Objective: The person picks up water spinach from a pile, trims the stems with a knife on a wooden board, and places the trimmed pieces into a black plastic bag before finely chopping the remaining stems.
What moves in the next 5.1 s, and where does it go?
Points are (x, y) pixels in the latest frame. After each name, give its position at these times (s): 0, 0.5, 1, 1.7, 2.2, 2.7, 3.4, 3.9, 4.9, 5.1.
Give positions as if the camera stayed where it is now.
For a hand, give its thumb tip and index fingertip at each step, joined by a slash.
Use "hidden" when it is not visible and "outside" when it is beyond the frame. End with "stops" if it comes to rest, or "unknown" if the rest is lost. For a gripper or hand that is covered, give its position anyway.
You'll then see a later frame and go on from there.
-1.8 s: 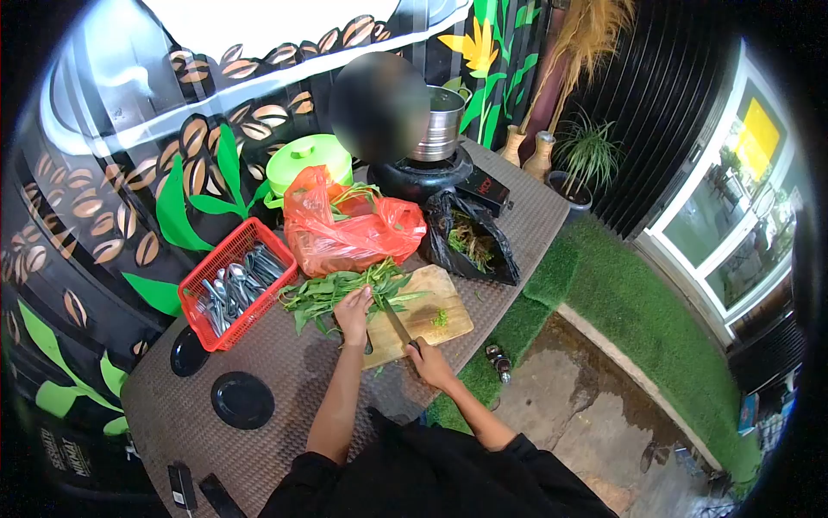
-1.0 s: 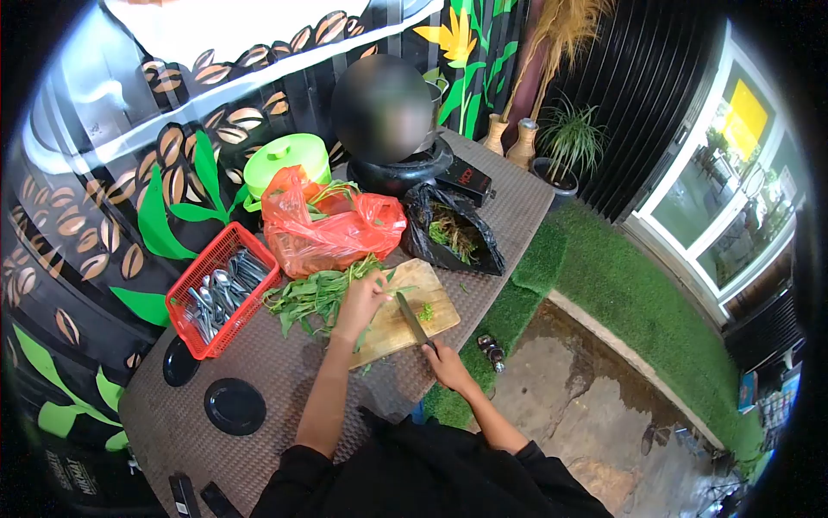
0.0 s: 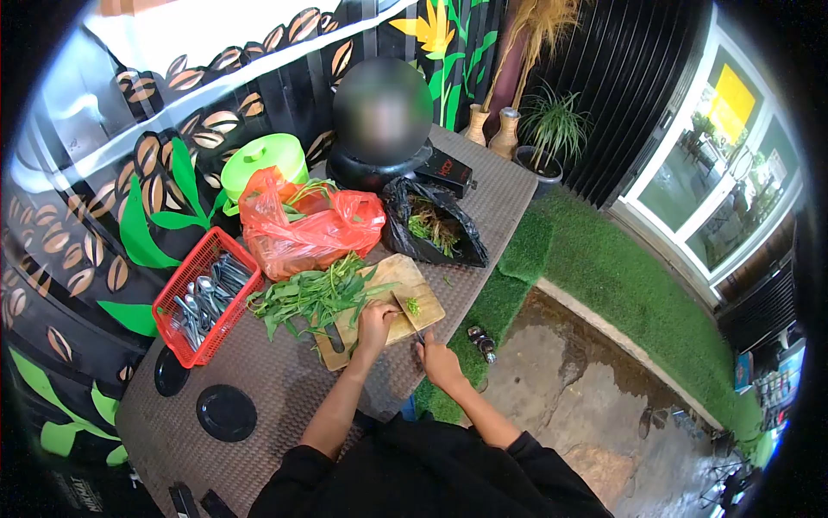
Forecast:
kitchen knife: (410, 322) (412, 317) (413, 316) (406, 311) (410, 314) (412, 312) (410, 304) (407, 301) stops
right hand: (418, 342)/(430, 338) (420, 338)/(433, 331) (421, 333)/(431, 328) (411, 332)/(422, 329) (417, 336)/(427, 335) (417, 332)/(428, 332) (414, 327)/(423, 326) (411, 325)/(421, 324) stops

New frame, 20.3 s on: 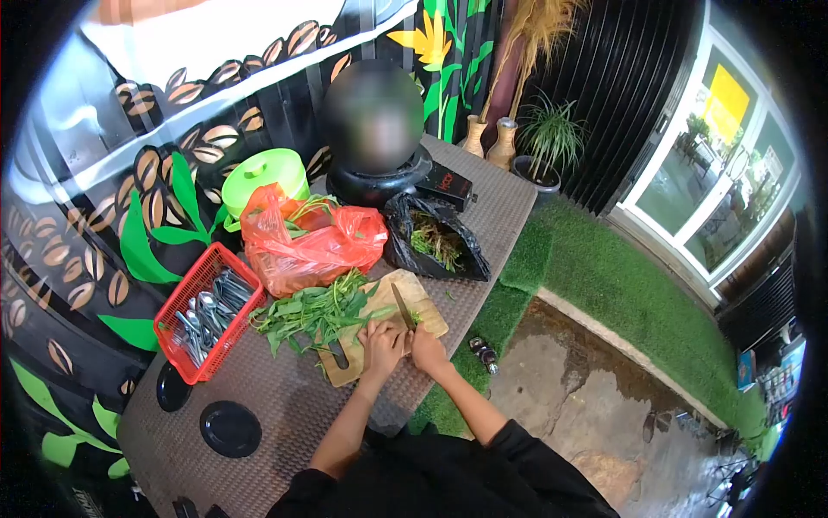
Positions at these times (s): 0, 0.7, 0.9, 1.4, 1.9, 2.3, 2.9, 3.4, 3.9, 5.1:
kitchen knife: (405, 312) (404, 318) (406, 325) (412, 322) (413, 321) (410, 316) (407, 321) (409, 322) (405, 332) (383, 345)
water spinach stalk: hidden hidden hidden hidden hidden hidden hidden hidden (363, 323) (337, 315)
left hand: (404, 332)/(401, 330) (400, 332)/(399, 329) (400, 330)/(398, 327) (400, 329)/(398, 326) (407, 330)/(405, 327) (406, 329)/(403, 328) (405, 329)/(403, 328) (371, 320)/(369, 315) (355, 334)/(349, 326) (324, 310)/(321, 303)
right hand: (415, 333)/(420, 330) (411, 339)/(421, 335) (412, 346)/(421, 343) (416, 340)/(426, 342) (419, 340)/(428, 338) (418, 338)/(424, 332) (411, 341)/(420, 340) (414, 336)/(422, 340) (411, 347)/(417, 349) (393, 360)/(400, 359)

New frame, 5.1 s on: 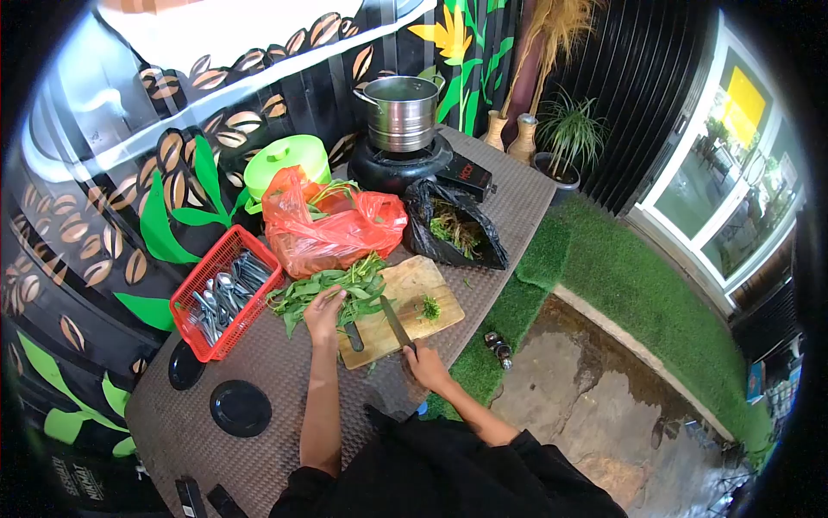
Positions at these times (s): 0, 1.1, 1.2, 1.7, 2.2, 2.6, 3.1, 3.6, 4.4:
kitchen knife: (399, 328) (420, 320) (421, 320) (432, 314) (428, 311) stops
water spinach stalk: (354, 295) (384, 304) (381, 298) (401, 309) (409, 315) stops
left hand: (342, 290)/(339, 283) (384, 292)/(382, 284) (378, 283)/(377, 273) (407, 309)/(405, 304) (409, 314)/(412, 308) (416, 315)/(416, 309) (418, 315)/(418, 312) (417, 314)/(417, 312) (413, 312)/(411, 299)
right hand: (408, 343)/(415, 343) (429, 336)/(433, 336) (429, 337)/(434, 336) (437, 336)/(442, 340) (434, 330)/(445, 331) (435, 330)/(446, 329) (436, 327)/(445, 324) (425, 330)/(436, 327) (425, 330)/(436, 329)

